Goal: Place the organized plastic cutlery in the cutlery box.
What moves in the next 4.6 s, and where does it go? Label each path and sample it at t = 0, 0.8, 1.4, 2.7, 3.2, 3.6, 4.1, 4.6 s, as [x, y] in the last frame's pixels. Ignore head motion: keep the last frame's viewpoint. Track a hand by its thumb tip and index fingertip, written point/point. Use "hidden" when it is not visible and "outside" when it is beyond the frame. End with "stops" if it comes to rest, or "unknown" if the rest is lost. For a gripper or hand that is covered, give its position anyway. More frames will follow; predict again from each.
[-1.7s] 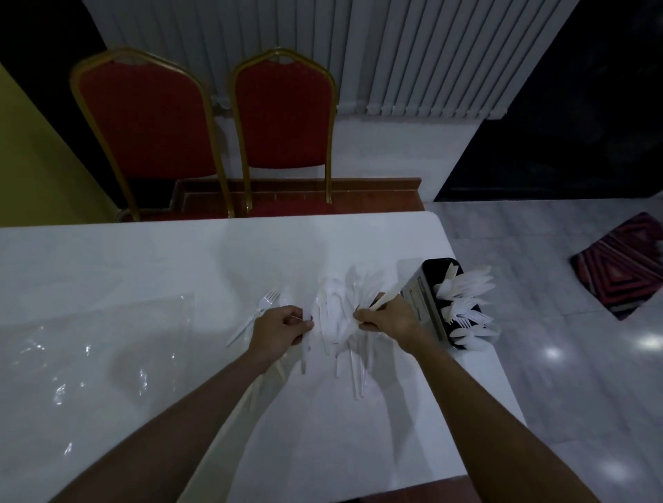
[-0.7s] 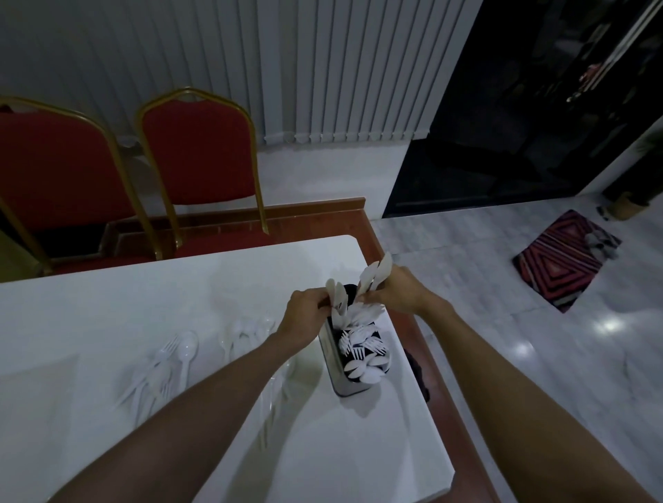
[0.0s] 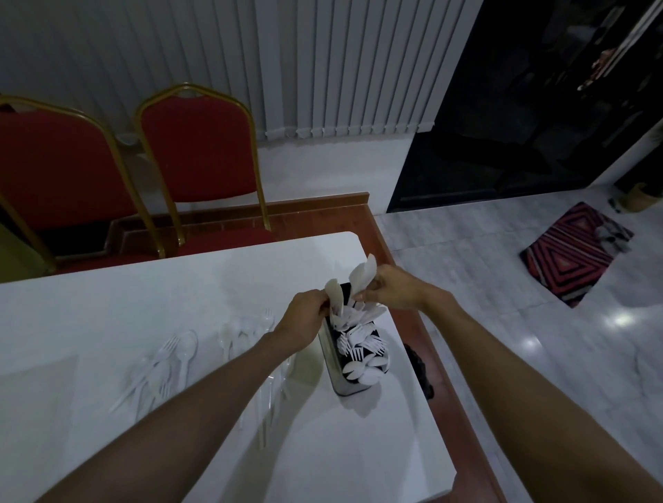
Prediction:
bunch of white plastic knives: [335, 297] [339, 310] hidden hidden hidden hidden hidden hidden
bunch of white plastic knives: [362, 278] [358, 310] hidden hidden hidden hidden hidden hidden
bunch of white plastic knives: hidden hidden hidden [239, 392] [238, 397] [240, 393] [236, 403] [208, 411]
bunch of white plastic knives: hidden hidden hidden [170, 367] [170, 367] [170, 367] [170, 367] [162, 383]
left hand: [322, 306]/[328, 310] [324, 308]/[338, 301] [289, 309]/[304, 295] [245, 409]/[231, 422] [227, 425]/[214, 431] [226, 414]/[224, 411] [224, 427]/[215, 429] [197, 439]/[182, 445]
right hand: [352, 300]/[354, 297] [359, 281]/[348, 276] [361, 276]/[351, 266] [292, 375]/[298, 383] [286, 375]/[290, 378] [284, 365]/[289, 378] [262, 355]/[282, 346] [257, 356]/[280, 354]

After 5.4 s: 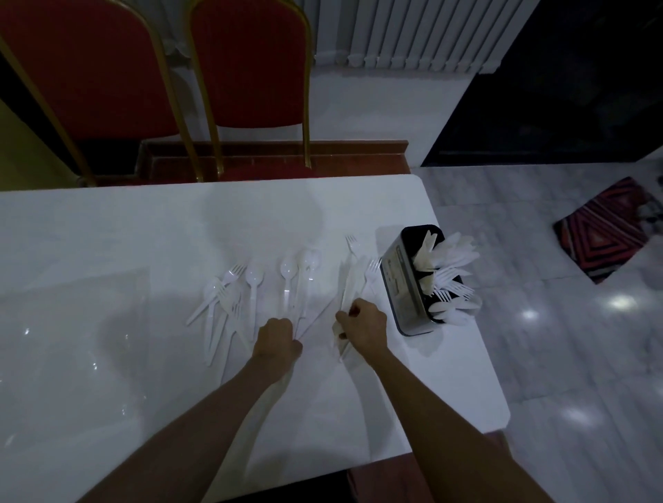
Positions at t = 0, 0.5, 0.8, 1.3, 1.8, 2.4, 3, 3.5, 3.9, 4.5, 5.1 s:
bunch of white plastic knives: [308, 323] [304, 266] [360, 186] [416, 217] [423, 215] [427, 236] [424, 240] [429, 247] [438, 247] [424, 240] [435, 256]
bunch of white plastic knives: [350, 290] [409, 296] [601, 191] [591, 200] [560, 205] [524, 221] [499, 240] [485, 239] [480, 234] [449, 243] [445, 252]
left hand: [297, 338]/[289, 343] [299, 303]/[299, 295] [387, 215]/[377, 211] [426, 239]/[415, 246] [426, 238]/[416, 248] [405, 243]/[411, 250] [419, 247]/[417, 252] [404, 260]/[426, 258] [435, 252]/[436, 245] [429, 242]/[420, 255] [408, 226]/[405, 224]
right hand: [339, 314]/[347, 324] [360, 284]/[370, 298] [473, 205]/[475, 218] [480, 229]/[490, 235] [469, 233]/[472, 245] [460, 250]/[467, 253] [465, 249]/[471, 254] [465, 253]/[469, 229] [465, 223]/[455, 235] [449, 241]/[446, 258] [449, 225]/[447, 209]

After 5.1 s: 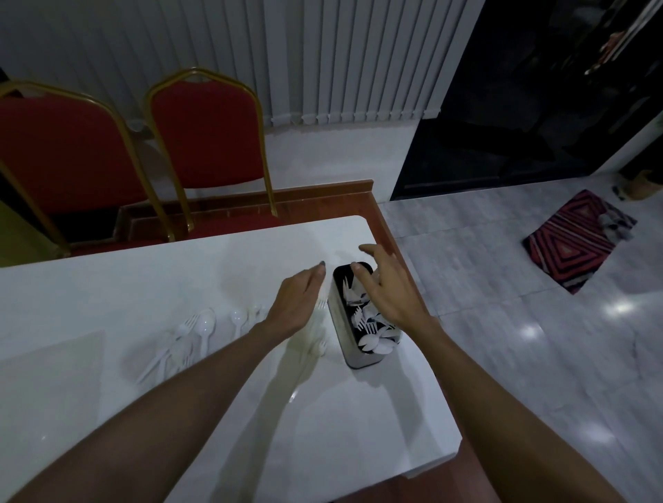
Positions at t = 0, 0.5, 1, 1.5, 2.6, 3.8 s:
bunch of white plastic forks: hidden [306, 308] [306, 308] [298, 301] [286, 310] [253, 322]
left hand: [323, 268]/[327, 265] [224, 341]/[236, 324] [210, 374]/[219, 365] [225, 346]/[232, 339] [231, 358]/[218, 373] [159, 359]/[153, 362]
right hand: [357, 263]/[359, 249] [297, 343]/[298, 343] [309, 357]/[319, 354] [298, 321]/[318, 311] [285, 333]/[298, 320] [254, 335]/[261, 338]

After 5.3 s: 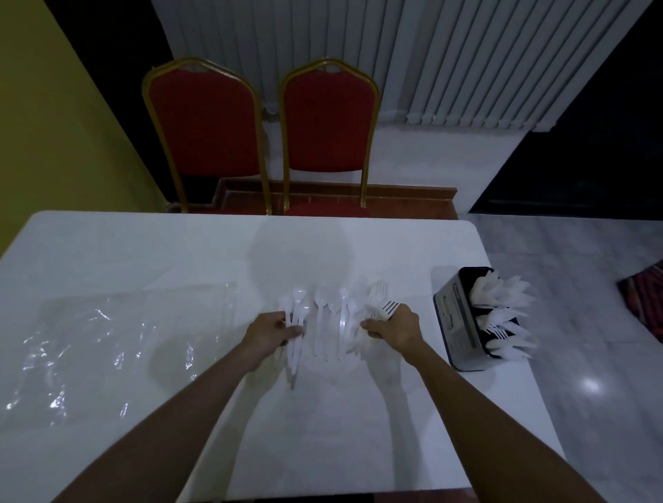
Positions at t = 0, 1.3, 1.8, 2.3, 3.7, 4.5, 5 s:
bunch of white plastic forks: [293, 322] [488, 287] [492, 287] [488, 303] [508, 312] [500, 315] hidden
bunch of white plastic forks: [380, 305] [558, 312] [543, 319] [530, 317] [532, 315] [531, 322] hidden
left hand: [304, 330]/[304, 324] [500, 304]/[488, 311] [502, 304]/[486, 319] [491, 319]/[483, 322] [520, 328]/[503, 304] [495, 319]/[494, 297] [404, 300]/[413, 290]
right hand: [363, 325]/[372, 321] [529, 319]/[539, 321] [519, 326]/[526, 321] [511, 327]/[516, 313] [532, 314]/[533, 317] [525, 317]/[530, 306] [467, 288]/[462, 274]

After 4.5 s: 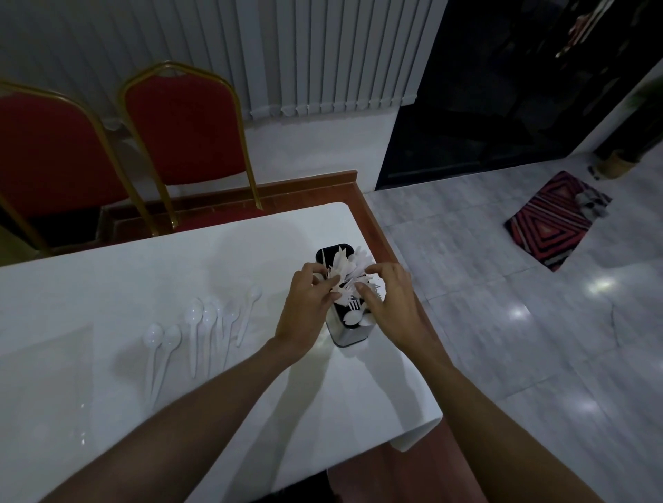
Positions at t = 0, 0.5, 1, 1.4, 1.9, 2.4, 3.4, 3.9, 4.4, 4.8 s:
bunch of white plastic spoons: [160, 353] [160, 353] [150, 352] [160, 347] [192, 330] [179, 335] [191, 325] [194, 273] [300, 268] [313, 281]
bunch of white plastic spoons: [234, 320] [235, 318] [236, 315] [241, 310] [228, 317] [216, 315] [229, 309] [258, 272] [412, 276] [408, 288]
left hand: [335, 293]/[332, 273] [247, 299]/[255, 286] [158, 367]/[143, 368] [156, 366]/[154, 372] [197, 340]/[183, 341] [183, 352]/[181, 352] [201, 348]/[192, 352] [212, 299]/[211, 294] [328, 290]/[326, 287] [346, 289]/[337, 299]
right hand: [359, 284]/[365, 273] [297, 271]/[289, 260] [244, 333]/[247, 327] [245, 321]/[255, 318] [220, 334]/[235, 340] [211, 328]/[223, 327] [223, 335]/[228, 329] [245, 297]/[256, 299] [390, 297]/[390, 292] [386, 304]/[386, 300]

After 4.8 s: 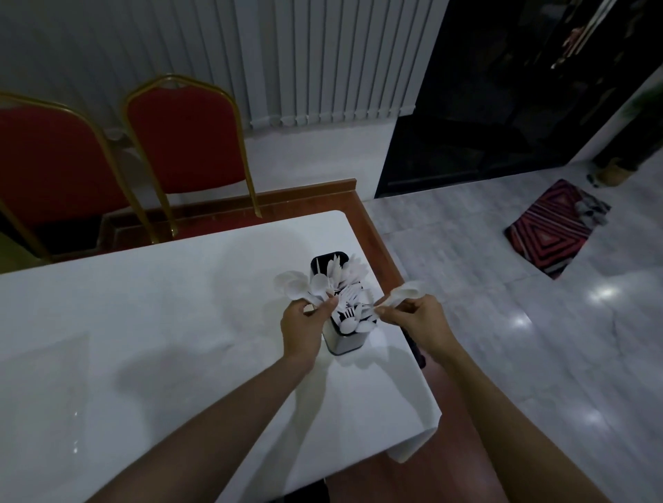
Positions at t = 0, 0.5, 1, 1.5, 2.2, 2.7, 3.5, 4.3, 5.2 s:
black and grey cutlery box: [339, 306] [339, 306] [339, 306] [339, 306] [339, 306] [339, 306] [339, 306] [322, 289] [210, 272]
bunch of white plastic spoons: [307, 288] [318, 296] [322, 287] [318, 286] [330, 299] [347, 308] [351, 321] hidden hidden
bunch of white plastic spoons: [400, 296] [379, 305] [373, 311] [359, 320] [359, 320] [359, 320] [359, 320] hidden hidden
left hand: [339, 297]/[331, 306] [343, 304]/[329, 318] [347, 301]/[332, 319] [345, 299]/[332, 313] [348, 311]/[338, 328] [350, 321]/[348, 306] [300, 318]/[315, 305] [284, 289]/[297, 259] [166, 285]/[156, 269]
right hand: [379, 312]/[379, 308] [368, 322]/[372, 318] [361, 327]/[378, 290] [344, 281]/[344, 285] [354, 305]/[347, 288] [349, 307]/[348, 297] [391, 341]/[392, 302] [332, 326]/[353, 320] [236, 269]/[237, 239]

